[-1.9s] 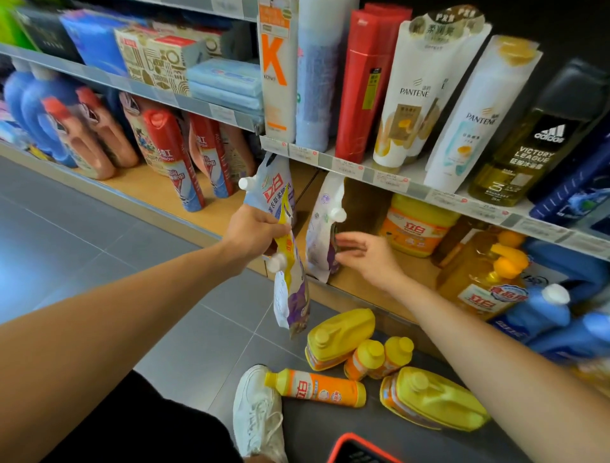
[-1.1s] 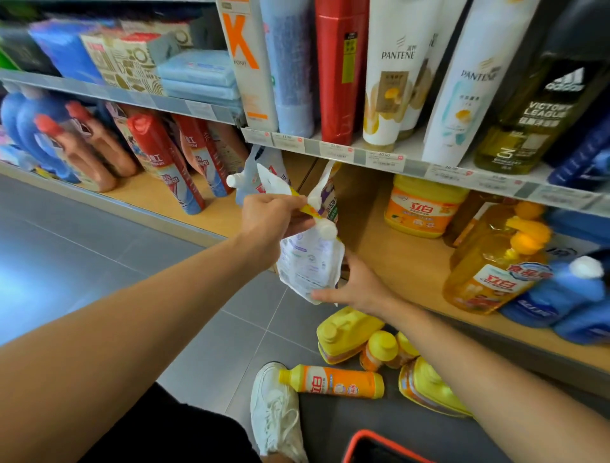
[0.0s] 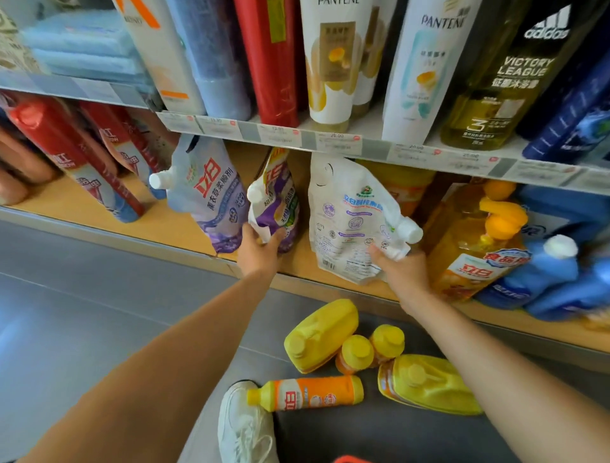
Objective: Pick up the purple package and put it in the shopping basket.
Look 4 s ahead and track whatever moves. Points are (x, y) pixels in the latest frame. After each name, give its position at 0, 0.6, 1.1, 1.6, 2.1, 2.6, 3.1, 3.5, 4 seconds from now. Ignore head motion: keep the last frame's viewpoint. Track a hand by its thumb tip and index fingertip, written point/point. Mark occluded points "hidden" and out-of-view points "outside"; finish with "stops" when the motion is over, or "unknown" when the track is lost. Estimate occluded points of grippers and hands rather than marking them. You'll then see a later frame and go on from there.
yellow, white and purple detergent pouch: (355, 221) (360, 218) (344, 223) (317, 207) (308, 205) (277, 208) (271, 215) (292, 227) (292, 227)
yellow, white and purple detergent pouch: (274, 200) (298, 162) stops
lavender fabric softener pouch: (210, 193) (210, 193) (210, 193) (210, 193) (210, 193) (206, 193) (167, 233) (188, 288) (497, 398)
left hand: (281, 230)/(262, 229) (328, 241)/(318, 231) (321, 264)/(322, 234) (299, 232)/(297, 218) (271, 222)/(269, 224) (188, 195)/(188, 203) (135, 188)/(133, 204) (107, 208)/(86, 247) (437, 263)/(452, 303)
right hand: (368, 248)/(377, 243) (369, 249)/(377, 245) (347, 277)/(354, 238) (345, 258)/(349, 229) (316, 234)/(332, 214) (287, 236)/(306, 227) (304, 268)/(310, 241) (260, 265)/(286, 129) outside

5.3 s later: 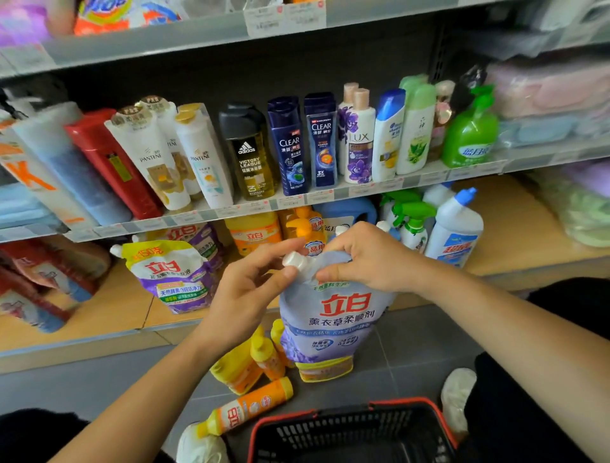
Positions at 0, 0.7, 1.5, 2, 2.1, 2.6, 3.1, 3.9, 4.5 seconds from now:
lavender fabric softener pouch: (334, 310) (334, 322) (335, 322) (333, 320) (334, 321) (329, 326) (325, 327) (325, 331) (323, 334)
left hand: (292, 269)/(303, 242) (267, 238)/(288, 260) (290, 264)/(286, 264) (278, 253)/(291, 255) (275, 258)/(291, 251) (279, 254)/(282, 264) (281, 265)/(283, 266) (281, 282)/(286, 269) (282, 284)/(284, 268)
right hand: (315, 274)/(323, 278) (310, 284)/(335, 285) (310, 280)/(330, 281) (308, 278)/(328, 277) (308, 279)/(330, 279) (304, 279)/(322, 277) (300, 282)/(316, 279) (301, 291)/(321, 289) (302, 295)/(323, 295)

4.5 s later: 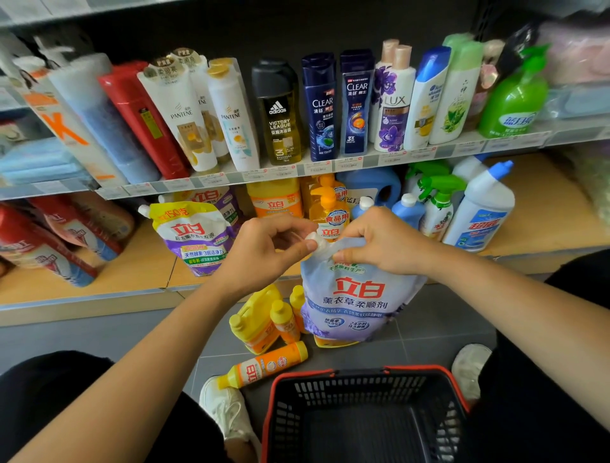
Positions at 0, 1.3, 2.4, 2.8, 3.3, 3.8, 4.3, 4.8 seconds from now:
lavender fabric softener pouch: (356, 291) (355, 402) (332, 403) stops
large yellow dish soap jug: (255, 320) (255, 320) (255, 320) (257, 316) (248, 322) (205, 303) (203, 284) (207, 274)
large yellow dish soap jug: (336, 342) (336, 342) (336, 342) (332, 317) (318, 260) (263, 235) (256, 228) (273, 218)
left hand: (315, 243)/(316, 228) (287, 403)/(276, 413) (271, 331)/(270, 327) (257, 305)/(257, 288) (252, 299)/(245, 296) (207, 278)/(203, 274) (204, 260)/(200, 256) (209, 250)/(206, 246)
right hand: (333, 256)/(353, 258) (407, 377)/(398, 358) (344, 318)/(340, 309) (342, 317)/(340, 301) (317, 245)/(338, 240) (263, 214)/(271, 208) (277, 257)/(257, 245) (292, 241)/(272, 234)

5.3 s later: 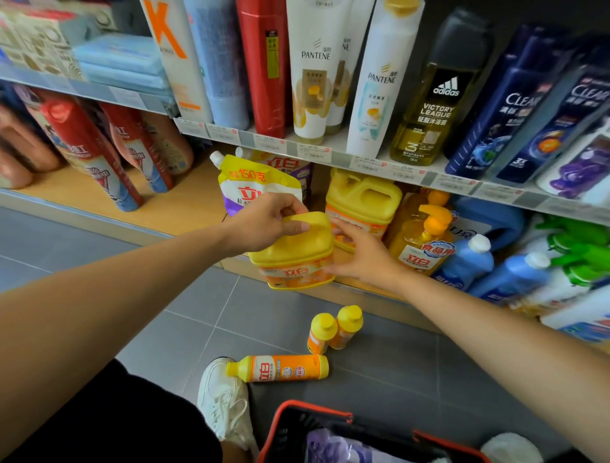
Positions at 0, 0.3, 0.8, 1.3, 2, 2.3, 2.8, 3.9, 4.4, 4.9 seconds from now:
large yellow dish soap jug: (294, 252) (331, 242) (348, 235) (361, 232) stops
slim yellow and orange dish soap bottle: (321, 334) (321, 334) (321, 334) (321, 334) (305, 325) (285, 318) (281, 315) (286, 231) (300, 244) (302, 251)
slim yellow and orange dish soap bottle: (346, 327) (346, 327) (346, 327) (346, 327) (342, 330) (335, 317) (329, 309) (295, 222) (314, 200) (314, 200)
left hand: (308, 223)/(309, 216) (349, 220)/(349, 209) (320, 245)/(304, 228) (340, 236)/(327, 221) (306, 315)/(291, 305) (293, 295)/(284, 284) (282, 303)/(279, 287) (288, 205)/(279, 194) (300, 179)/(275, 189) (310, 217)/(296, 189)
right hand: (321, 269)/(326, 222) (334, 256)/(354, 225) (349, 250)/(365, 239) (375, 257)/(375, 247) (348, 324)/(347, 307) (339, 309)/(338, 288) (331, 287)/(338, 280) (312, 210)/(319, 190) (283, 269)/(307, 241) (291, 274)/(294, 251)

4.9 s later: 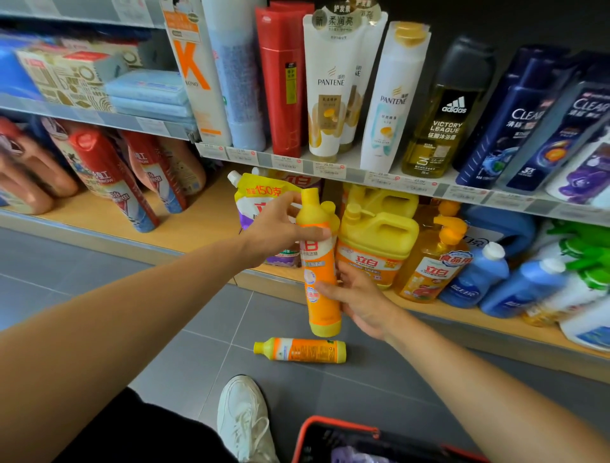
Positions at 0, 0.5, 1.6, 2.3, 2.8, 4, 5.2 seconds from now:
slim yellow and orange dish soap bottle: (318, 264) (321, 261) (324, 244) (323, 236) stops
slim yellow and orange dish soap bottle: (301, 350) (301, 350) (301, 350) (301, 350) (292, 348) (333, 265) (348, 240)
left hand: (329, 230)/(313, 204) (333, 267)/(330, 248) (338, 254)/(327, 242) (325, 268)/(314, 262) (269, 341)/(256, 348) (324, 278)/(312, 256) (339, 255)/(318, 240)
right hand: (313, 286)/(313, 265) (313, 285)/(326, 259) (385, 257)/(375, 206) (369, 273)/(360, 249) (317, 369)/(315, 340) (335, 319)/(345, 288) (358, 323)/(358, 287)

